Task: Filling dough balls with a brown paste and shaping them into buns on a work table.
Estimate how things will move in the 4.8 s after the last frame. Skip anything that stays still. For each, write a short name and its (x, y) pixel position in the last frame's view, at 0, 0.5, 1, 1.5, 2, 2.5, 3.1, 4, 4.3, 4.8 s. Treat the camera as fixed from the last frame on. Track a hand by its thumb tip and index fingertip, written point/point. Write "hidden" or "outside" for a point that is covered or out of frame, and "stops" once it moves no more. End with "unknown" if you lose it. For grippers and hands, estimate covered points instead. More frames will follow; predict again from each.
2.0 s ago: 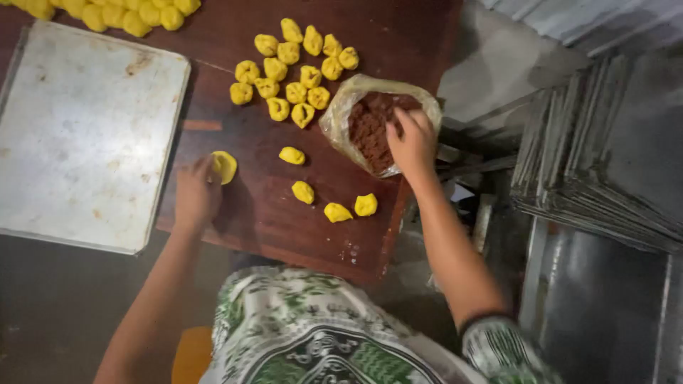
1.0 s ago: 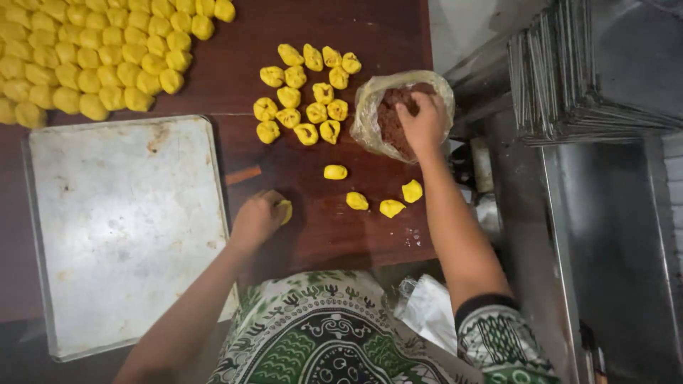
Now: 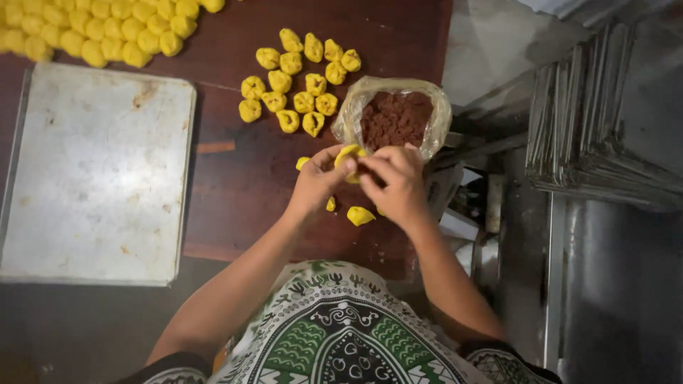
yellow dough piece: (350, 162) (344, 162) (323, 161) (339, 173) (326, 199) (303, 200) outside (322, 25) stops
yellow dough piece: (303, 163) (303, 163) (303, 163) (303, 163) (303, 163) (303, 163) (303, 163) (272, 195) (270, 197) (266, 200)
left hand: (347, 162)/(351, 151) (342, 160)/(344, 147) (319, 159)/(320, 147) (336, 173)/(339, 159) (318, 208)/(319, 182) (296, 211)/(299, 198) outside (266, 205)/(271, 184) (303, 169)/(291, 139) (302, 180)/(301, 155)
right hand: (363, 172)/(365, 157) (412, 133)/(435, 109) (385, 168)/(371, 145) (358, 174)/(359, 154) (334, 204)/(334, 191) (317, 200)/(314, 193) (402, 210)/(399, 202) (405, 182)/(402, 173) (419, 176)/(416, 168) (407, 130)/(418, 110)

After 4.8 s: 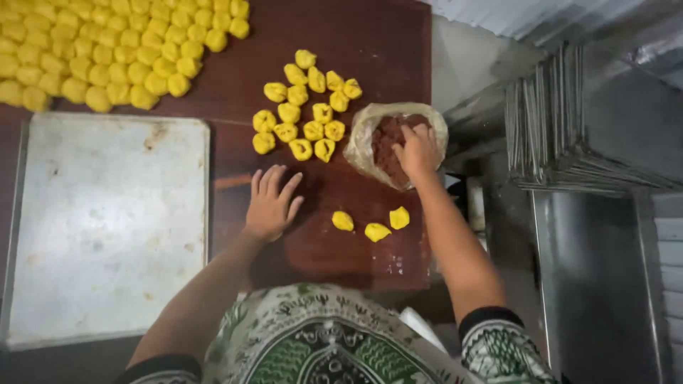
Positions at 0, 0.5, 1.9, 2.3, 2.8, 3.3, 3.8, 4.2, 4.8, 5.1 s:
yellow dough piece: (263, 221) (263, 224) (340, 202) (286, 213) (280, 217) (341, 93) (349, 53) stops
yellow dough piece: (343, 221) (343, 221) (343, 221) (343, 221) (343, 221) (343, 221) (343, 221) (319, 220) (258, 242) (263, 235)
left hand: (299, 199)/(298, 175) (260, 220)/(256, 214) (336, 220)/(337, 184) (284, 222)/(279, 215) (279, 226)/(281, 217) (336, 103)/(341, 80) (373, 103)/(378, 87) (318, 231)/(327, 220) (300, 201)/(293, 166) (295, 198)/(289, 170)
right hand: (397, 146)/(405, 126) (403, 152)/(404, 148) (353, 208)/(353, 192) (297, 222)/(290, 212) (293, 221)/(291, 212) (400, 212)/(397, 204) (434, 251)/(432, 242) (375, 199)/(371, 190) (406, 219)/(403, 210) (419, 210)/(421, 199)

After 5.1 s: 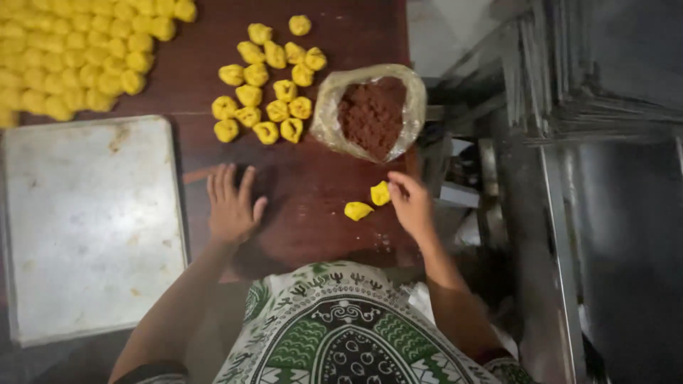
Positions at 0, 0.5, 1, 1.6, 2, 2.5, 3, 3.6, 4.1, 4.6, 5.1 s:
yellow dough piece: (241, 238) (248, 227) (251, 203) (332, 166) (318, 182) (323, 192) (317, 198) (324, 54) (324, 47) stops
yellow dough piece: (357, 210) (357, 210) (357, 210) (357, 210) (357, 210) (357, 210) (357, 210) (357, 210) (343, 198) (247, 214) (264, 216)
left hand: (262, 197)/(249, 170) (245, 227)/(240, 213) (242, 208)/(237, 199) (332, 169)/(331, 153) (311, 184)/(310, 164) (313, 209)/(308, 178) (304, 201)/(305, 180) (312, 48)/(321, 28) (258, 114)/(253, 92) (234, 224)/(242, 190) (295, 191)/(281, 161)
right hand: (392, 188)/(392, 177) (367, 126)/(364, 111) (375, 129)/(379, 127) (363, 190)/(339, 164) (324, 186)/(319, 170) (328, 197)/(326, 183) (324, 200)/(316, 180) (411, 186)/(408, 175) (346, 205)/(346, 190) (297, 214)/(291, 192) (379, 227)/(375, 216)

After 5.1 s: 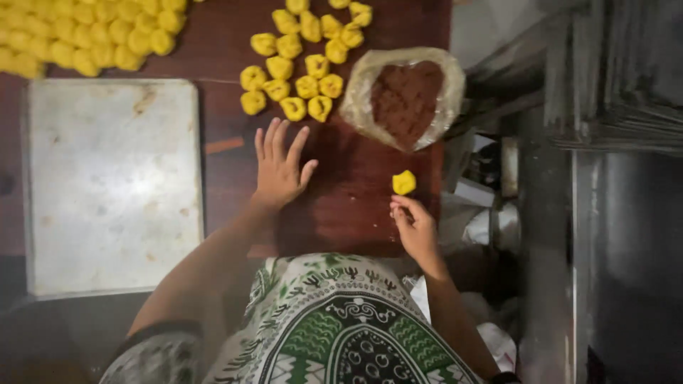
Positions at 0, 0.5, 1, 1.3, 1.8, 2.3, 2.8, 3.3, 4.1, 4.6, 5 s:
yellow dough piece: (281, 184) (299, 187) (288, 179) (309, 160) (370, 150) (327, 166) (325, 174) (323, 180) (373, 30) stops
yellow dough piece: (403, 182) (403, 182) (403, 182) (403, 182) (403, 182) (403, 182) (403, 182) (403, 182) (395, 170) (353, 169) (321, 169)
left hand: (315, 161)/(304, 128) (325, 143)/(318, 112) (289, 180)/(280, 167) (306, 154)/(302, 137) (368, 146)/(370, 133) (322, 180)/(321, 144) (306, 197)/(310, 176) (317, 187)/(322, 177) (307, 82)/(309, 57) (280, 154)/(260, 126) (312, 138)/(295, 110)
right hand: (396, 207)/(394, 195) (428, 150)/(439, 133) (402, 109)/(409, 97) (431, 122)/(427, 115) (402, 176)/(388, 145) (335, 182)/(334, 152) (321, 188)/(324, 161) (409, 187)/(404, 178) (394, 169)/(399, 154) (325, 190)/(330, 166) (405, 198)/(409, 186)

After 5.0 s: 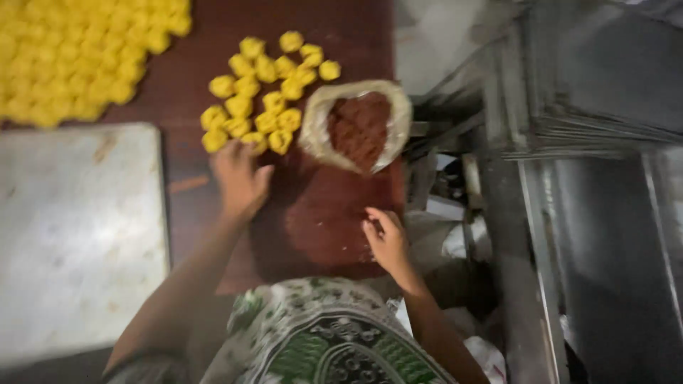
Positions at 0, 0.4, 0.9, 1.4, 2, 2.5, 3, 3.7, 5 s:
yellow dough piece: (281, 196) (251, 200) (252, 200) (300, 185) (283, 201) (297, 212) (298, 214) (361, 22) (354, 48)
left hand: (270, 169)/(251, 144) (252, 200)/(239, 174) (250, 197)/(243, 192) (291, 182)/(296, 167) (286, 199)/(286, 178) (287, 215)/(289, 204) (294, 223)/(300, 215) (191, 207)/(187, 189) (143, 131)/(140, 76)
right hand: (367, 219)/(371, 207) (352, 135)/(362, 111) (352, 141)/(359, 134) (324, 219)/(303, 184) (295, 219)/(292, 194) (301, 221)/(299, 211) (314, 215)/(312, 198) (360, 24)/(369, 13) (377, 155)/(379, 142)

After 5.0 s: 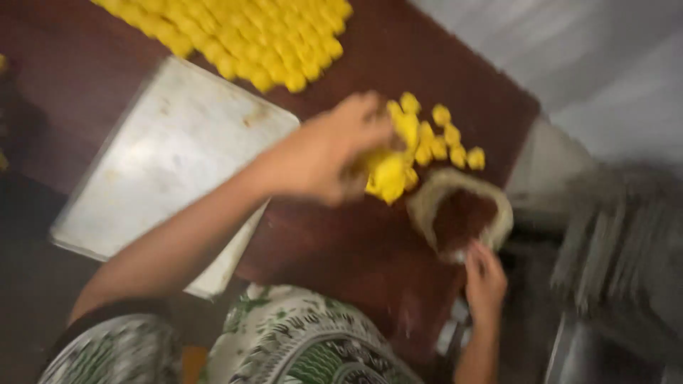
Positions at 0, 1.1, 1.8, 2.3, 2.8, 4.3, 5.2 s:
handful of yellow dough pieces: (388, 171) (396, 277) stops
yellow dough piece: hidden (367, 221) (341, 217) (350, 228) (353, 230) (355, 229) (350, 106)
yellow dough piece: hidden (460, 275) (446, 267) stops
left hand: (359, 179)/(397, 148) (369, 225)/(375, 199) (339, 255)/(348, 223) (349, 226)/(356, 204) (355, 223)/(354, 216) (348, 233)/(349, 226) (339, 108)/(350, 96)
right hand: (470, 255)/(474, 244) (453, 270)/(478, 265) (445, 263)/(457, 253) (444, 216)/(459, 197) (456, 221)/(462, 214) (363, 240)/(366, 220) (409, 269)/(414, 253)

